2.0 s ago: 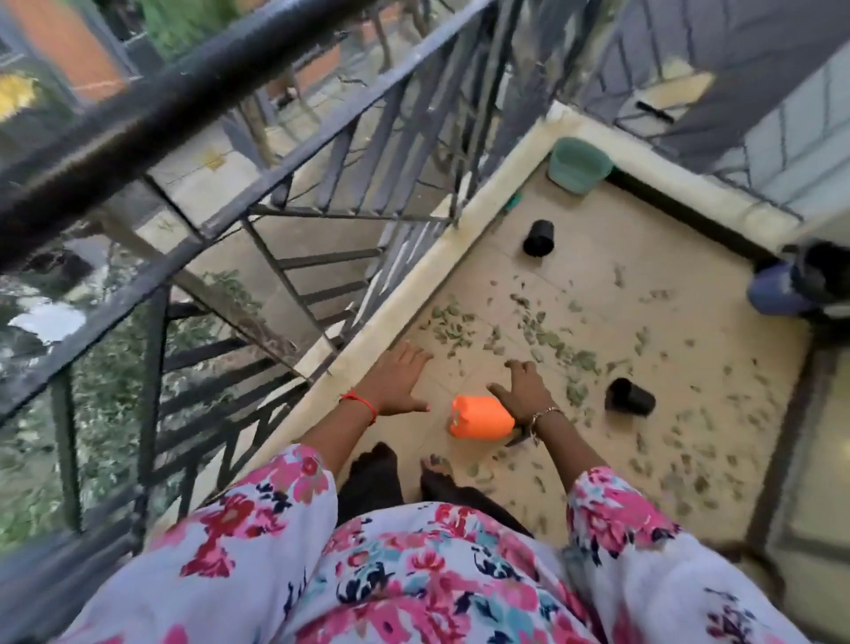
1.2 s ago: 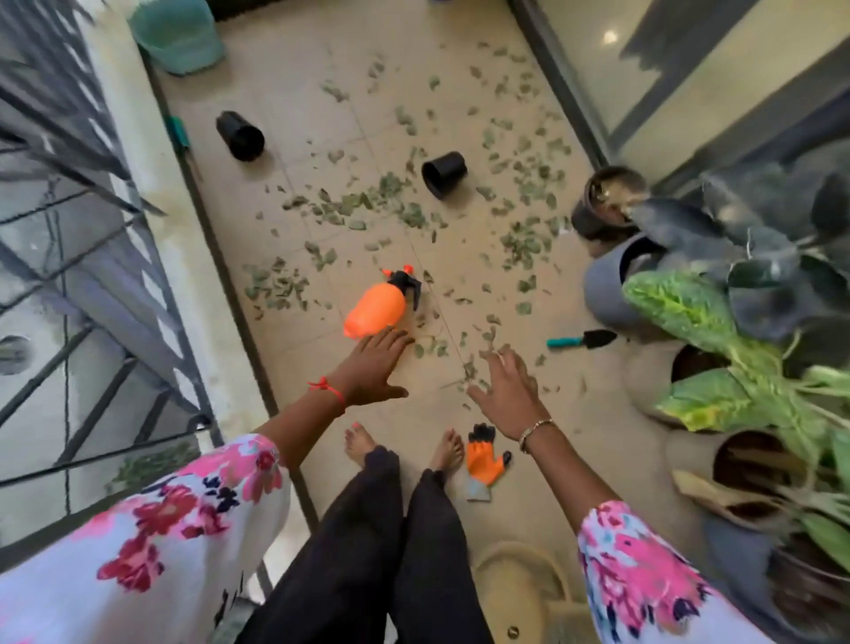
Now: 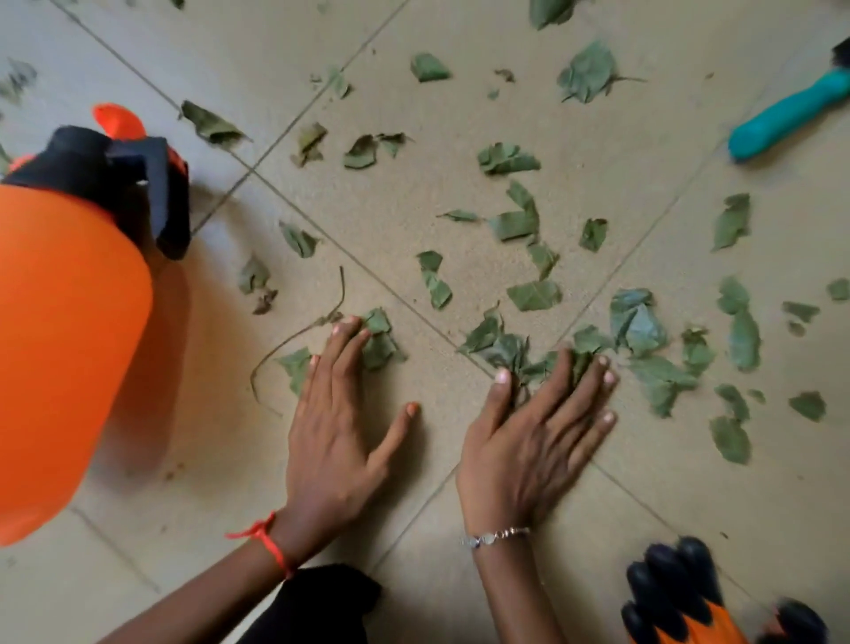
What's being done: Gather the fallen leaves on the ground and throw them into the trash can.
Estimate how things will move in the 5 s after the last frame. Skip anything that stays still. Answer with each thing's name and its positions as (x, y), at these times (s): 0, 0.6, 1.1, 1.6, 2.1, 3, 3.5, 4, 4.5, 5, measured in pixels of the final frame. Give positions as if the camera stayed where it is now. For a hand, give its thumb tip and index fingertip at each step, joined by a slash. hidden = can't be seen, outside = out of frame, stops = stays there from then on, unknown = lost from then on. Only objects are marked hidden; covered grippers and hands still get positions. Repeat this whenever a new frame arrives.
bunch of green leaves: (538, 348) (493, 404) (570, 334) (610, 338) (599, 324) (527, 319) (519, 325) (505, 277) (505, 277) (525, 325)
left hand: (413, 402)/(367, 326) (464, 383)/(454, 281) (558, 330)/(528, 231) (585, 295)/(577, 209) (610, 279)/(602, 194) (574, 253)/(570, 191) (559, 261)/(548, 200) (761, 419)/(786, 311) (786, 445)/(803, 341) (629, 359)/(646, 267)
right hand: (505, 374)/(565, 350) (616, 350)/(633, 317) (623, 323)/(677, 280) (730, 271)/(769, 233) (806, 231)/(832, 200) (563, 239)/(554, 204) (571, 309)/(598, 262) outside outside (647, 317)/(687, 280)

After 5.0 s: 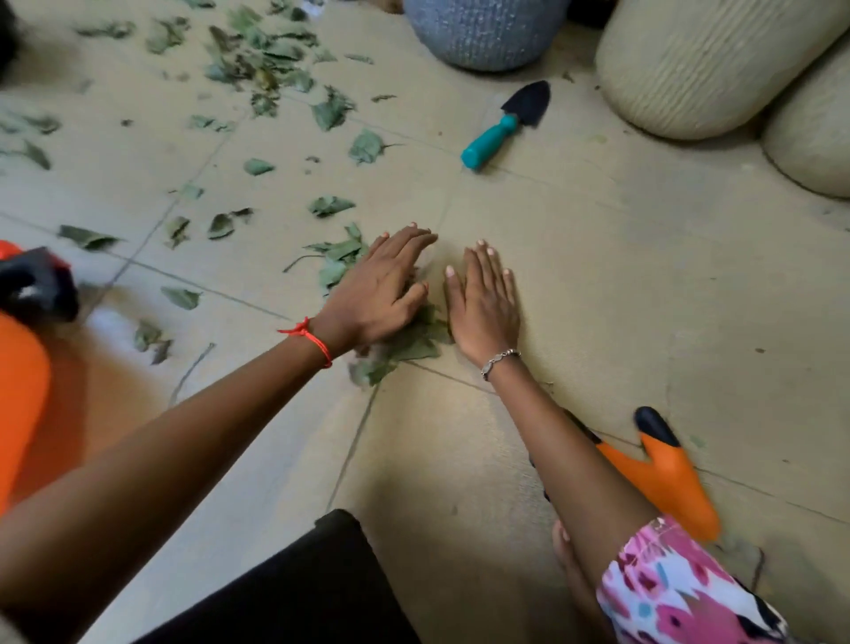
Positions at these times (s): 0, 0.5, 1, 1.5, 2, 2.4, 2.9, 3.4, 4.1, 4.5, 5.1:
bunch of green leaves: (385, 312) (329, 298) (325, 296) (323, 298) (324, 300) (319, 296) (316, 291) (305, 271) stops
left hand: (430, 282)/(431, 235) (294, 294)/(285, 252) (242, 310)/(204, 269) (170, 259)/(94, 230) (210, 270)/(214, 251) (235, 287)/(195, 263) (199, 247)/(184, 230) (198, 214)/(172, 205) (193, 180)/(220, 179) (222, 194)/(230, 176) (227, 196)/(240, 180)
right hand: (451, 268)/(471, 242) (310, 270)/(330, 235) (300, 276)/(334, 231) (299, 278)/(333, 231) (298, 277)/(331, 237) (295, 281)/(322, 238) (290, 391)/(319, 281) (304, 196)/(335, 170) (258, 160)/(247, 193) (272, 164)/(267, 167) (263, 183)/(259, 184)

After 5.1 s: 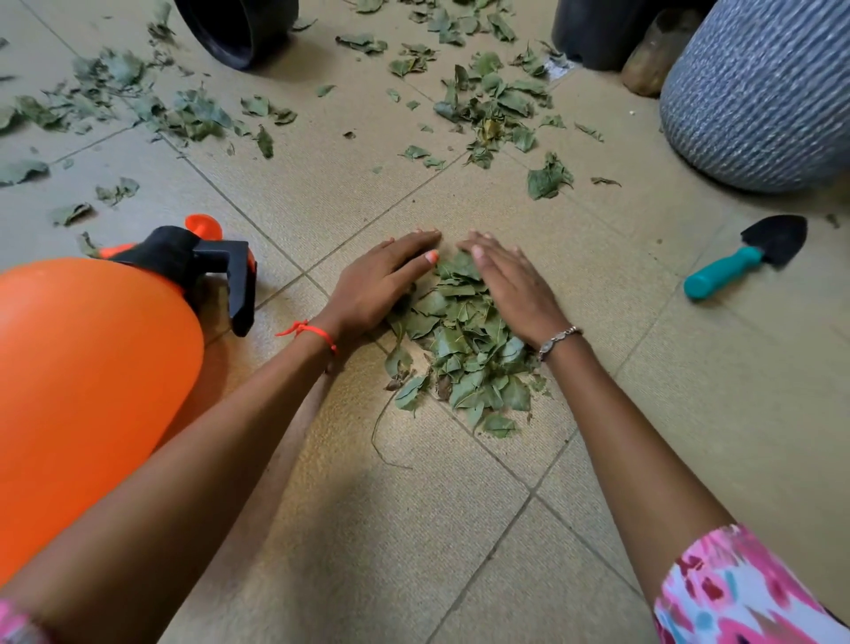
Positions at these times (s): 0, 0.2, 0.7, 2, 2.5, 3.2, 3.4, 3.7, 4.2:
bunch of green leaves: (462, 339) (463, 352) (436, 374) (355, 377) (346, 364) (333, 390) (319, 394) (326, 383) (329, 392)
left hand: (433, 251)/(441, 229) (435, 271)/(454, 253) (463, 286)/(484, 282) unknown
right hand: (470, 247)/(455, 237) (488, 253)/(457, 253) (473, 295)/(475, 283) (340, 284)/(347, 247) (425, 253)/(424, 236) (389, 399)/(396, 335) (338, 494)/(385, 352) (345, 396)/(348, 340) (463, 373)/(453, 337)

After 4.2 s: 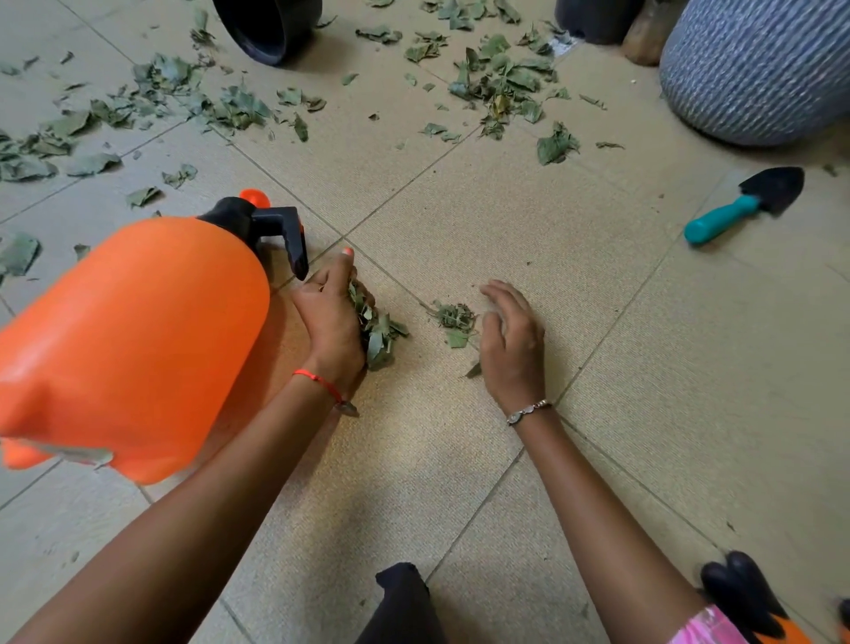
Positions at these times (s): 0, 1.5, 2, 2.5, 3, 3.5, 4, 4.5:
bunch of green leaves: (373, 328) (386, 336) (364, 363) (350, 376) (298, 467) (259, 523) (304, 489) (335, 461)
left hand: (352, 251)/(344, 283) (387, 286)/(403, 278) unknown
right hand: (486, 307)/(476, 282) (398, 289)/(399, 261) (325, 297)/(344, 241) (386, 248)/(384, 232) (361, 495)/(370, 367) (325, 445)/(318, 398) (410, 455)/(382, 434) (495, 340)/(485, 331)

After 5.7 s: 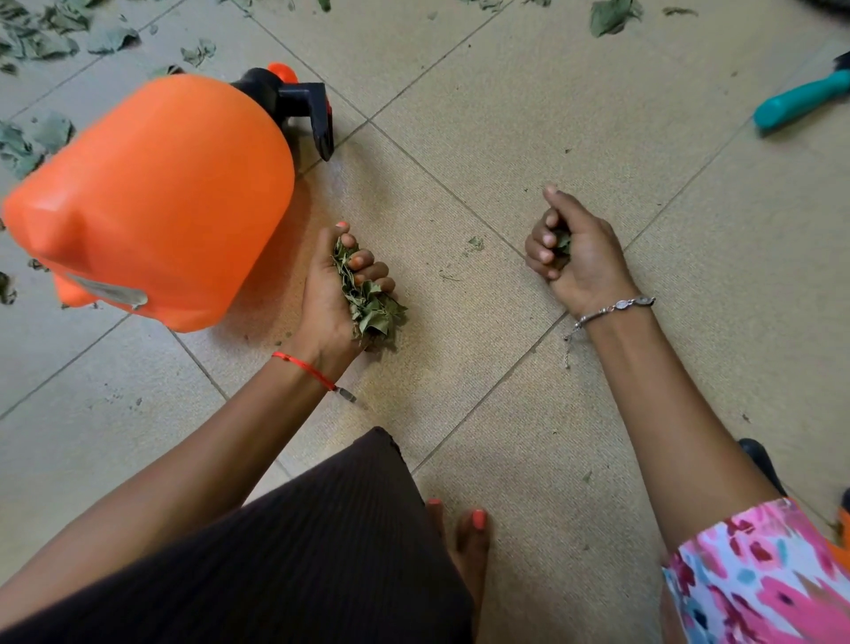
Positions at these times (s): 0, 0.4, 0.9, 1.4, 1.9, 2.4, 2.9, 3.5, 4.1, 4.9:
bunch of green leaves: (371, 303) (427, 238) (404, 188) (440, 131) hidden hidden hidden hidden hidden outside
left hand: (351, 222)/(344, 247) (400, 173)/(398, 194) (369, 174)/(371, 181) (374, 164)/(371, 160) unknown
right hand: (544, 188)/(547, 219) (519, 170)/(531, 217) (474, 250)/(471, 227) (477, 249)/(482, 263) unknown

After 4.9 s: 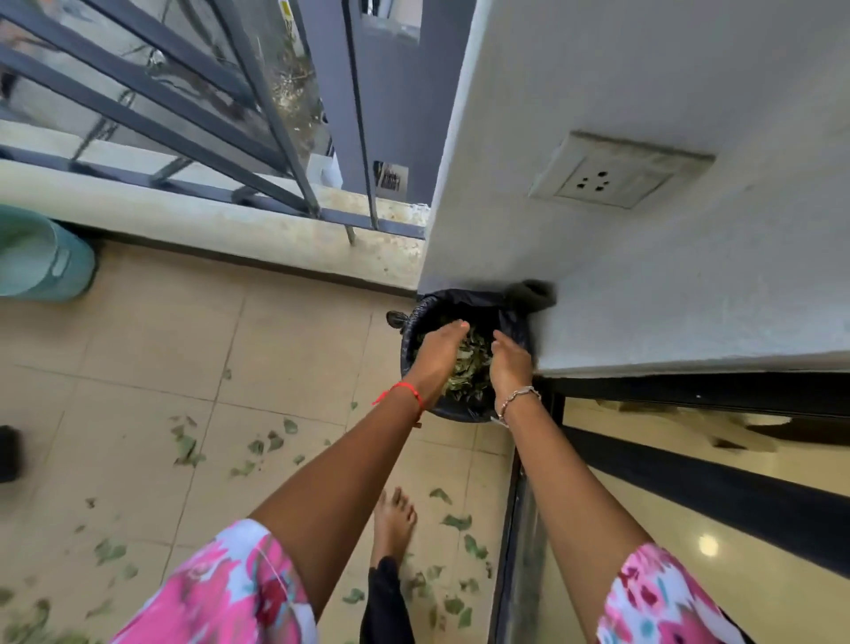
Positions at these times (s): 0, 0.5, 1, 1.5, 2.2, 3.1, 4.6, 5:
bunch of green leaves: (471, 361) (367, 519) hidden hidden hidden hidden hidden hidden
left hand: (470, 328)/(473, 336) (106, 640)/(138, 554) unknown
right hand: (495, 344)/(491, 334) (225, 590)/(236, 545) unknown

